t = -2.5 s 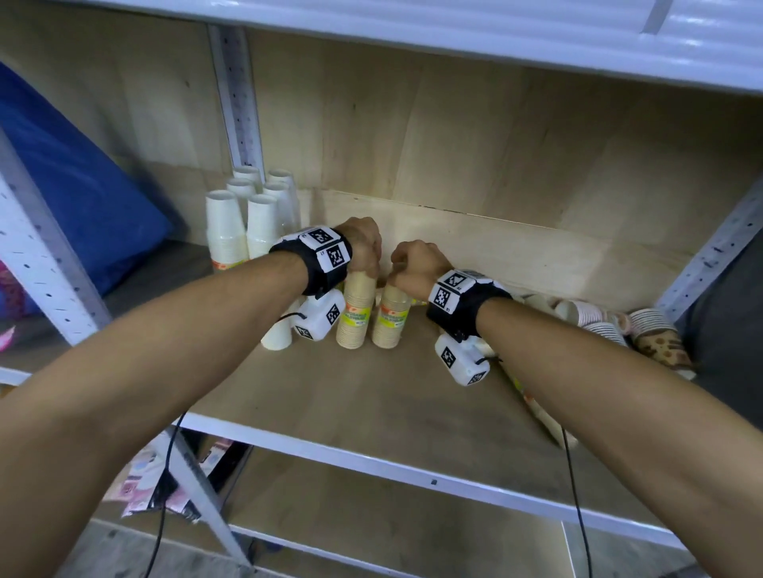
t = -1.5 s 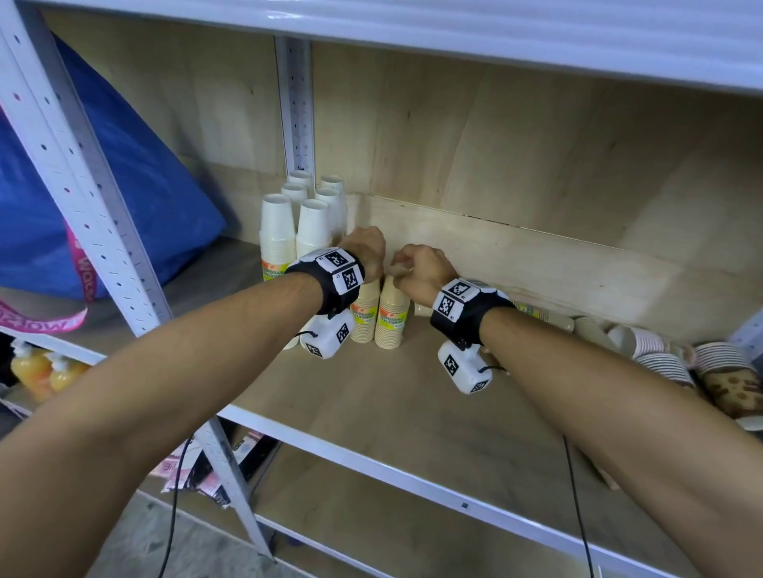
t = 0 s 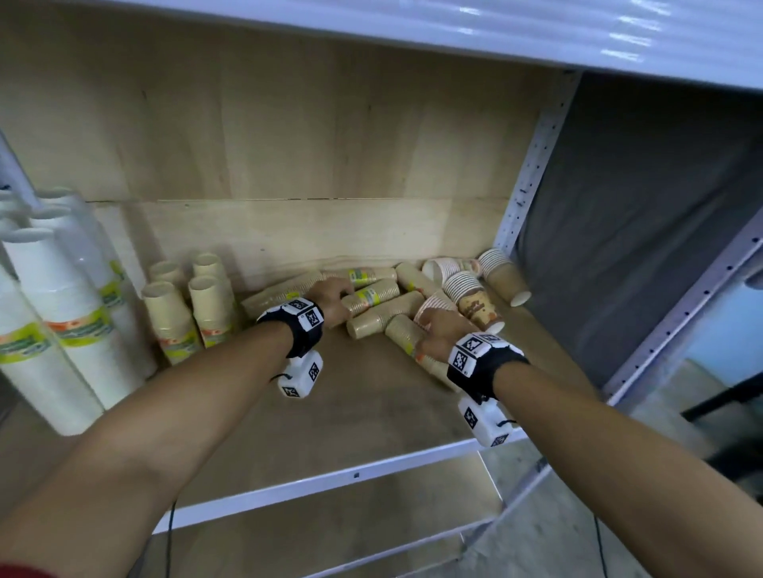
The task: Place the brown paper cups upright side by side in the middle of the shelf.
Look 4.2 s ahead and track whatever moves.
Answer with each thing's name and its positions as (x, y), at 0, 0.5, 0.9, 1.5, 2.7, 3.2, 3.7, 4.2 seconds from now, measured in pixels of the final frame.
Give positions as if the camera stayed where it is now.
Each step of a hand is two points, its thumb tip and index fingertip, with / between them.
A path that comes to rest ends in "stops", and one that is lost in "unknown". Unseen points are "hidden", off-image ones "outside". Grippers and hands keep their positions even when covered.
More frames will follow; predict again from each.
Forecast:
brown paper cup stack: (370, 296) (364, 299) (367, 292) (336, 297) (296, 335) (296, 334) (286, 338) (212, 361)
brown paper cup stack: (411, 340) (413, 344) (413, 337) (402, 322) (329, 333) (329, 332) (322, 334) (265, 351)
left hand: (349, 315)/(354, 295) (340, 324)/(341, 301) (348, 303)/(346, 282) (332, 260)/(339, 243) (301, 290)/(308, 279) (301, 289)/(308, 275) (288, 290)/(292, 278) (208, 310)/(222, 298)
right hand: (413, 344)/(421, 322) (424, 379)/(438, 342) (428, 354)/(441, 332) (405, 293)/(408, 275) (320, 300)/(315, 279) (316, 299)/(318, 279) (308, 297)/(312, 275) (247, 315)/(253, 293)

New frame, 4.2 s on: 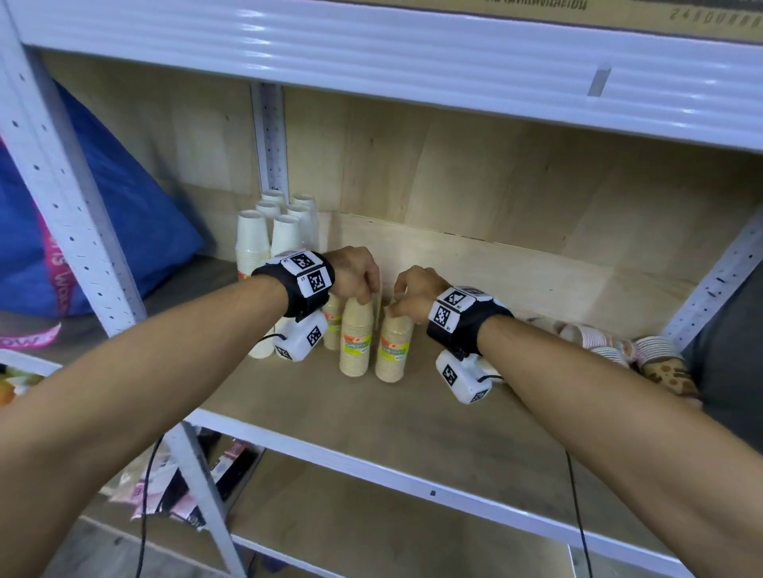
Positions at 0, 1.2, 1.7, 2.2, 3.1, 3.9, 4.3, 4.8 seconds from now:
brown paper cup stack: (355, 337) (327, 298) stops
brown paper cup stack: (393, 346) (359, 364) stops
brown paper cup stack: (423, 307) (423, 307) (423, 307) (446, 307) (444, 310) (449, 319) (443, 342) (444, 344)
brown paper cup stack: (500, 352) (500, 352) (500, 352) (509, 354) (524, 349) (524, 327) (496, 348) (493, 350)
left hand: (365, 299)/(377, 294) (357, 270)/(367, 261) (444, 282)/(451, 263) (431, 322)/(424, 287) (420, 320)/(422, 307) (433, 303)/(433, 284) (438, 316)/(444, 303) (447, 310)/(453, 296)
right hand: (390, 312)/(399, 298) (397, 294)/(402, 274) (482, 321)/(486, 304) (480, 372)/(482, 340) (499, 374)/(486, 358) (482, 321)/(489, 300) (460, 327)/(474, 308) (463, 314)/(475, 293)

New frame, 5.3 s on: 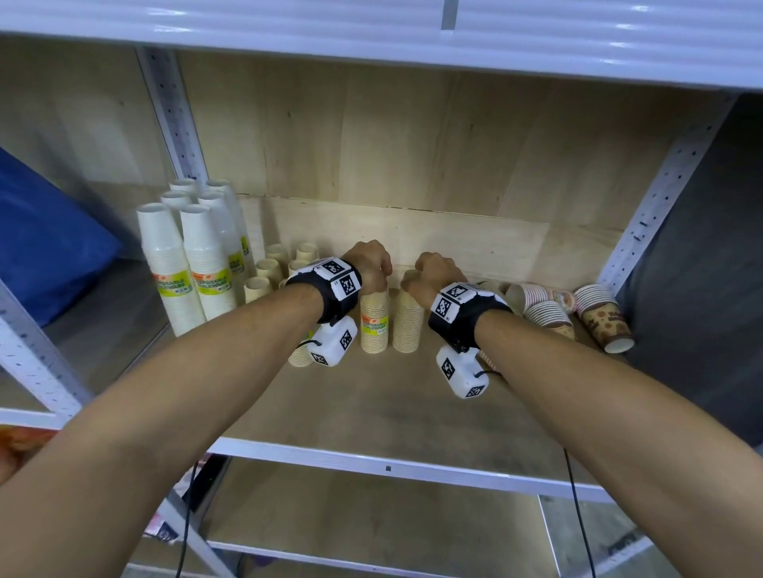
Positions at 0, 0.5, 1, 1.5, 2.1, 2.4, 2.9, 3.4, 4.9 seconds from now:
brown paper cup stack: (374, 321) (374, 321) (373, 321) (374, 322) (368, 328) (328, 349) (260, 354) (254, 351) (252, 312)
brown paper cup stack: (408, 319) (407, 321) (406, 322) (404, 325) (400, 329) (368, 357) (301, 357) (297, 350) (264, 318)
left hand: (382, 286)/(388, 273) (383, 286)/(389, 273) (383, 287)/(389, 273) (383, 287)/(389, 273) (377, 291)/(385, 278) (336, 301)/(339, 293) (256, 321)/(263, 307) (256, 321)/(264, 309) (433, 266)/(437, 253)
right hand: (410, 277)/(419, 271) (406, 278)/(414, 265) (404, 278)/(408, 262) (401, 281)/(401, 264) (395, 292)/(401, 287) (356, 315)/(365, 301) (287, 324)/(292, 315) (276, 325)/(280, 309) (495, 290)/(510, 291)

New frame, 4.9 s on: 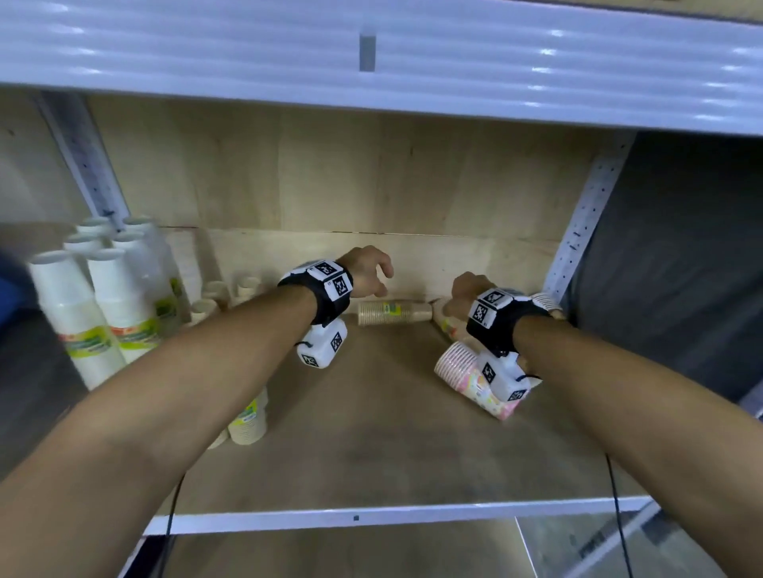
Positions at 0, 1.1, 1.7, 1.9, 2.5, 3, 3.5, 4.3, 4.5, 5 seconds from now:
brown paper cup stack: (395, 312) (408, 308) (408, 312) (408, 304) (374, 294) (350, 332) (348, 338) (350, 348) stops
brown paper cup stack: (447, 319) (455, 319) (455, 320) (453, 314) (425, 297) (381, 343) stops
left hand: (386, 291)/(389, 277) (392, 319)/(398, 298) (390, 327)/(393, 307) (392, 325)/(393, 299) (377, 316)/(368, 285) (356, 353)/(346, 315) (355, 338)/(345, 305) (359, 308)/(361, 288) stops
right hand: (449, 310)/(464, 311) (469, 348)/(471, 320) (469, 345)/(469, 316) (467, 329)/(470, 310) (435, 277)/(431, 266) (378, 311)/(379, 296) (376, 318)/(377, 305) (381, 307)/(385, 303) stops

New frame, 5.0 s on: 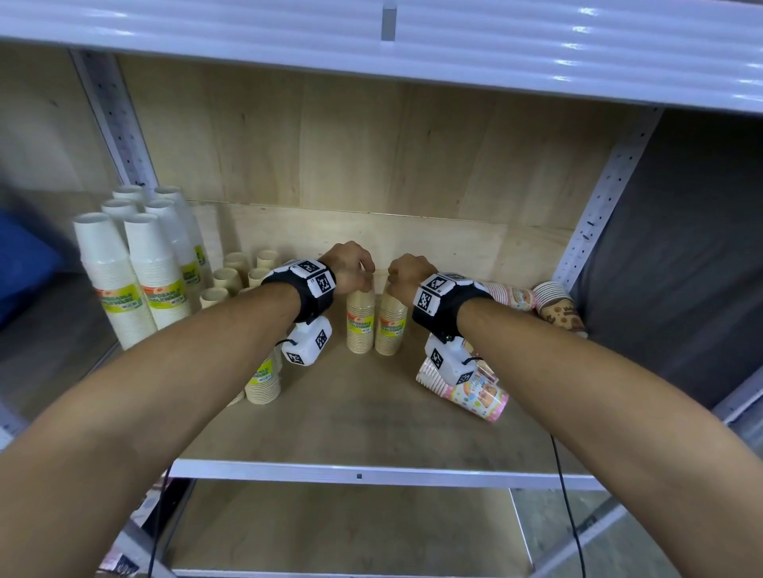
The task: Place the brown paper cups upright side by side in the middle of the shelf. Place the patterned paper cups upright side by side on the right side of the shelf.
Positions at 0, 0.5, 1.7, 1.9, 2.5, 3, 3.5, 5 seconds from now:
brown paper cup stack: (360, 321) (355, 324) (179, 443) (177, 440) (188, 439) stops
brown paper cup stack: (390, 323) (385, 325) (246, 408) stops
pink patterned cup stack: (465, 390) (465, 390) (465, 390) (465, 390) (465, 390) (465, 390) (455, 387) (431, 324)
brown patterned cup stack: (483, 372) (483, 372) (483, 372) (483, 372) (483, 372) (483, 372) (495, 366) (473, 335)
left hand: (372, 284)/(373, 271) (360, 287)/(367, 275) (192, 361)/(201, 336) (193, 365)/(204, 341) (240, 289)/(251, 267) (427, 305)/(428, 277) (468, 388)/(479, 361) (440, 349)/(440, 308)
right hand: (391, 282)/(395, 278) (387, 285)/(390, 274) (223, 368)/(246, 343) (225, 363)/(242, 347) (301, 276)/(321, 263) (467, 297)/(484, 288) (483, 367)/(496, 346) (482, 332)/(481, 311)

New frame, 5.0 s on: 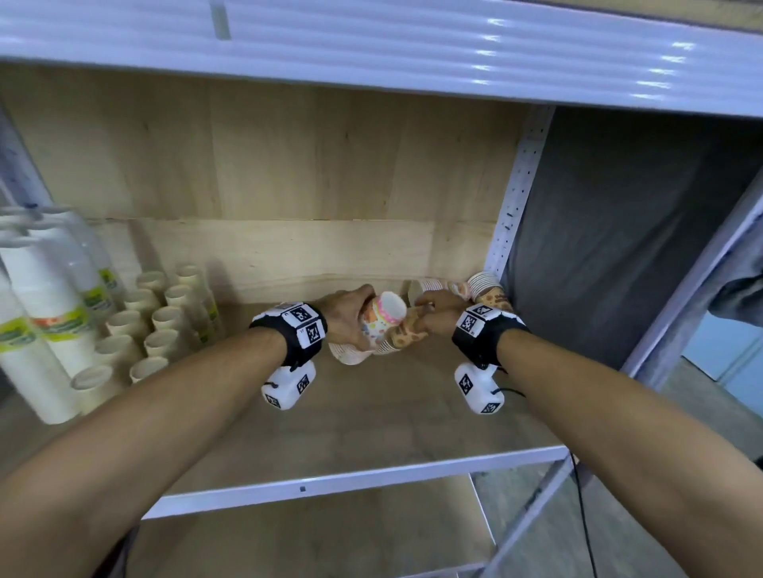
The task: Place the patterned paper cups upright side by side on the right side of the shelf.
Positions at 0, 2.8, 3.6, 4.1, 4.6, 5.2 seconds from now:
pink patterned cup stack: (372, 324) (262, 353) (255, 329) stops
brown patterned cup stack: (403, 330) (310, 347) (303, 309) stops
brown patterned cup stack: (490, 292) (490, 292) (490, 292) (491, 288) (488, 290) (471, 295)
left hand: (374, 348)/(373, 307) (266, 327)/(275, 317) (428, 281)/(429, 257) (446, 300)/(445, 267) (437, 308)/(435, 281) (440, 300)/(425, 272)
right hand: (414, 327)/(413, 306) (298, 326)/(304, 298) (477, 315)/(482, 301) (483, 312)/(506, 291) (484, 316)/(504, 297) (476, 283)/(484, 272)

